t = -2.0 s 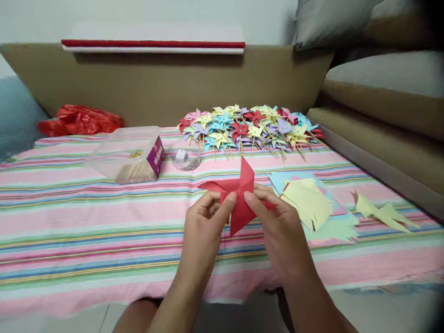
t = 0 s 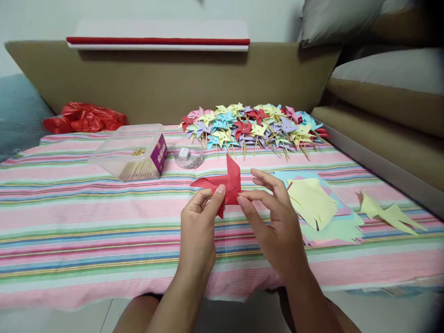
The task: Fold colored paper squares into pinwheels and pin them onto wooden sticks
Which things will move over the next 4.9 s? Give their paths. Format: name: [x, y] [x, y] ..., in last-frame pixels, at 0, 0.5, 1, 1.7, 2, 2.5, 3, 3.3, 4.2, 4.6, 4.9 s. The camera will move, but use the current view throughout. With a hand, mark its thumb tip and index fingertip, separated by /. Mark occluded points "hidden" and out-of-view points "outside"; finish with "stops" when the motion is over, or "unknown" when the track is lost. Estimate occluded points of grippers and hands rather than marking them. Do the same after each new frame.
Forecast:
red paper pinwheel: [226, 188] [236, 190] [236, 189] [245, 192] [246, 190] [245, 191] [245, 188] [245, 188] [245, 190] [242, 190] [225, 190]
left hand: [226, 187]/[224, 199] [235, 191]/[232, 201] [235, 190]/[233, 201] [243, 194]/[239, 205] [245, 197]/[247, 199] [245, 196]/[247, 206] [227, 187]/[238, 188] [231, 191]/[241, 190] [243, 195]/[244, 195] [242, 195]/[244, 199] [222, 193]/[224, 202]
right hand: [242, 200]/[236, 200] [245, 195]/[244, 198] [246, 194]/[244, 198] [248, 195]/[243, 192] [249, 193]/[244, 189] [246, 194]/[242, 191] [251, 191]/[245, 186] [250, 192]/[244, 187] [248, 193]/[244, 189] [245, 194]/[240, 192] [267, 178]/[251, 183]

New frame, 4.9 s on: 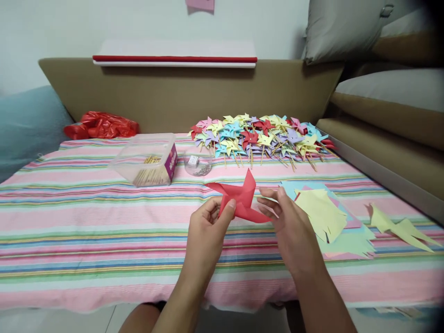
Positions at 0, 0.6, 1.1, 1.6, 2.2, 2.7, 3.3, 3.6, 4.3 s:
red paper pinwheel: [240, 198] [100, 193] [50, 212] [68, 209] [129, 194] [187, 201] [207, 209] [226, 217] [235, 221]
small metal pin: hidden hidden hidden hidden hidden hidden [253, 216] [233, 235] [239, 229]
left hand: [237, 201]/[238, 210] [92, 198]/[108, 197] [39, 222]/[60, 223] [54, 213]/[77, 209] [123, 198]/[131, 201] [183, 205]/[185, 206] [202, 215]/[204, 221] [224, 224]/[224, 232] [232, 228]/[229, 237]
right hand: [280, 188]/[263, 192] [198, 170]/[198, 172] [194, 170]/[197, 167] [194, 168]/[196, 163] [249, 212]/[251, 218] [244, 234]/[240, 214] [260, 218]/[257, 215] [237, 239]/[234, 239] [245, 232]/[241, 233]

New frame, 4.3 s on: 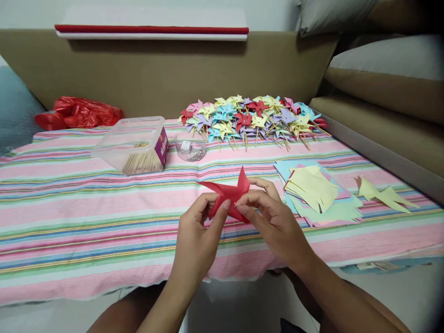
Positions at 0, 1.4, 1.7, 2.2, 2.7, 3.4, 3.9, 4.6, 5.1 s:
red paper pinwheel: [232, 197] [235, 198] [236, 198] [238, 200] [239, 200] [239, 202] [235, 210] [237, 217] [223, 170]
left hand: [229, 203]/[226, 213] [232, 207]/[230, 217] [235, 207]/[233, 215] [235, 207]/[235, 212] [236, 207]/[235, 212] [234, 207]/[232, 216] [231, 212]/[240, 205] [228, 216]/[241, 211] [194, 174]/[214, 178]
right hand: [242, 206]/[237, 208] [243, 202]/[250, 202] [243, 202]/[250, 201] [242, 202]/[239, 188] [243, 202]/[236, 194] [242, 204]/[238, 197] [248, 208]/[243, 206] [250, 214]/[245, 212] [224, 170]/[221, 168]

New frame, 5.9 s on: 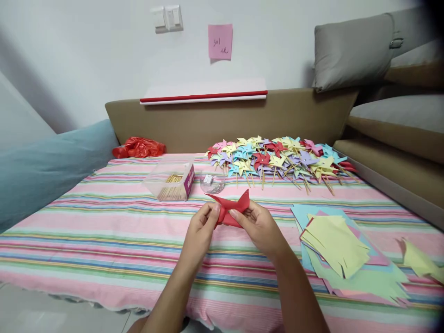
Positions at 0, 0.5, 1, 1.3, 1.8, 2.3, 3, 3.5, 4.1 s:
red paper pinwheel: [230, 208] [243, 205] [236, 206] [234, 207] [241, 203] [242, 201] [247, 196] [245, 195] [261, 191]
left hand: [220, 205]/[219, 220] [230, 211]/[235, 211] [227, 211]/[230, 210] [225, 213]/[227, 208] [228, 221]/[232, 200] [226, 218]/[227, 199] unknown
right hand: [230, 210]/[224, 204] [243, 207]/[238, 203] [237, 207]/[232, 205] [234, 207]/[230, 205] [239, 203]/[237, 198] [241, 201]/[239, 198] [248, 193]/[243, 194] [246, 193]/[241, 194] [261, 193]/[259, 196]

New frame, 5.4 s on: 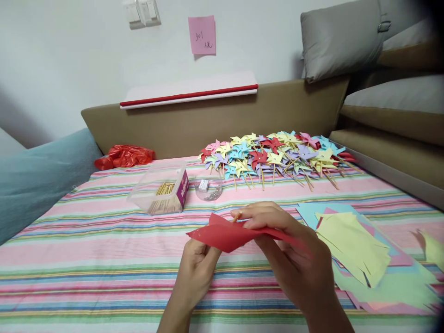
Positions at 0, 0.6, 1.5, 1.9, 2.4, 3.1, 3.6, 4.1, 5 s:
red paper pinwheel: [239, 235] [239, 238] [244, 208] [242, 206] [220, 192] [223, 176] [369, 98] [241, 139] [241, 139]
small metal pin: hidden hidden hidden hidden [222, 193] [224, 174] [368, 95] hidden hidden
wooden stick: [234, 220] [239, 223] [223, 229] [224, 228] [216, 218] [229, 203] [369, 129] hidden hidden
yellow paper square: [354, 246] [354, 246] [354, 246] [354, 246] [354, 246] [354, 246] [354, 246] [354, 246] [338, 229]
left hand: [225, 235]/[238, 229] [223, 239]/[233, 228] [221, 236]/[235, 229] [222, 235]/[234, 218] [219, 225]/[218, 215] [211, 220]/[217, 214] unknown
right hand: [250, 233]/[244, 230] [249, 234]/[243, 233] [247, 212]/[243, 196] [246, 209]/[240, 200] [251, 201]/[245, 195] [234, 217]/[229, 232] [368, 144]/[360, 160] [255, 132]/[262, 132] [330, 238]/[332, 227]

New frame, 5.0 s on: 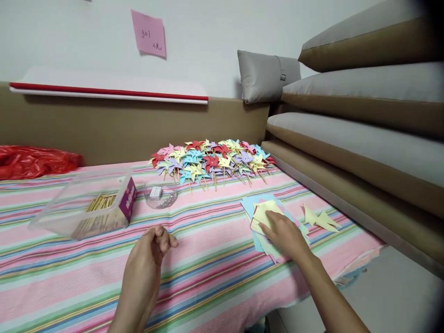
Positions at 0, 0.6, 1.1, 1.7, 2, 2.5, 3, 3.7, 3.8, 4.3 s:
yellow paper square: [267, 216] [265, 194] [198, 237] [182, 231] [187, 222] [194, 223] [193, 224] [199, 228] [202, 230] [209, 223]
left hand: [161, 224]/[160, 240] [190, 231]/[196, 228] [198, 236]/[200, 231] [179, 228]/[183, 223] [185, 228]/[191, 223] [193, 231]/[199, 225] [195, 231]/[199, 227] [199, 234]/[198, 226] [202, 237]/[201, 226] [207, 240]/[209, 226]
right hand: [262, 224]/[263, 215] [276, 190]/[267, 188] [204, 221]/[200, 221] [197, 244]/[188, 246] [199, 239]/[193, 240] [204, 229]/[204, 234] [201, 232]/[203, 238] [205, 228]/[206, 217] [202, 236]/[201, 229] [209, 225]/[203, 219]

